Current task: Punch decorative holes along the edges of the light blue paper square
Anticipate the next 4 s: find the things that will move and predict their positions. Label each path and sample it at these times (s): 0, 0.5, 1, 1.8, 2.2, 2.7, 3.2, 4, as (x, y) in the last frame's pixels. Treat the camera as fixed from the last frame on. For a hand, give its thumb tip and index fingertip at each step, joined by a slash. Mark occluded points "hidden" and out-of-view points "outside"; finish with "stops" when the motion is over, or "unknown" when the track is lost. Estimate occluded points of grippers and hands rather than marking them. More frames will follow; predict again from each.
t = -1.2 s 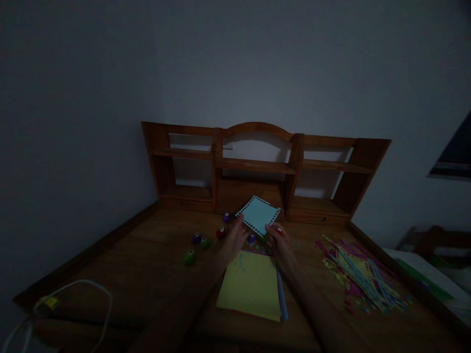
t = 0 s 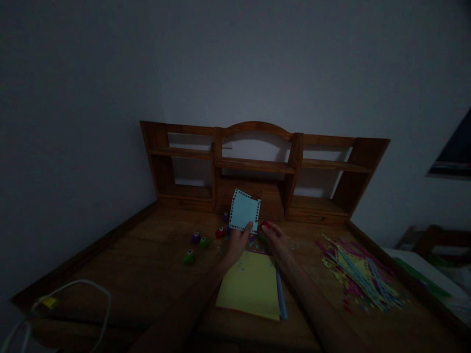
left hand: (252, 223)/(251, 216) (253, 225)/(254, 222) (253, 225)/(254, 222) (254, 226)/(255, 225) (254, 226)/(255, 227) (251, 223)/(253, 221) stops
right hand: (265, 228)/(266, 223) (272, 222)/(265, 227) (268, 224)/(263, 228) (268, 224)/(264, 228) (267, 225)/(263, 228) (262, 229)/(262, 225) stops

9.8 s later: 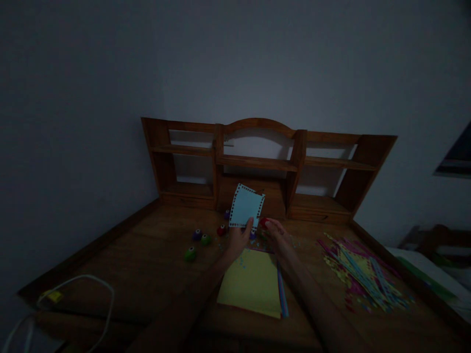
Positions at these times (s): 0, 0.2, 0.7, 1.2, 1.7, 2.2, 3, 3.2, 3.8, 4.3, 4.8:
light blue paper square: (247, 206) (248, 207) (248, 207) (248, 208) (252, 210) (254, 210) (256, 212) (260, 214) (255, 209) stops
left hand: (252, 220)/(250, 210) (253, 220)/(252, 211) (253, 220)/(253, 214) (253, 220)/(254, 216) (254, 223)/(256, 217) (255, 223)/(255, 216) (257, 225)/(258, 217) (259, 225)/(260, 221) (266, 232)/(265, 220) (266, 233)/(266, 225) (266, 232)/(266, 226)
right hand: (268, 225)/(267, 220) (267, 226)/(265, 221) (268, 224)/(266, 220) (263, 228)/(262, 223) (262, 229)/(262, 223) stops

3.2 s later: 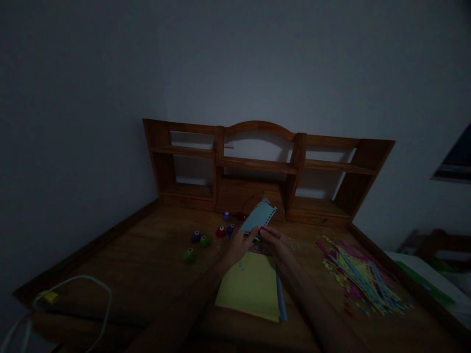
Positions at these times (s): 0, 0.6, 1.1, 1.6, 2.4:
left hand: (258, 228)/(260, 224) (265, 234)/(264, 222) stops

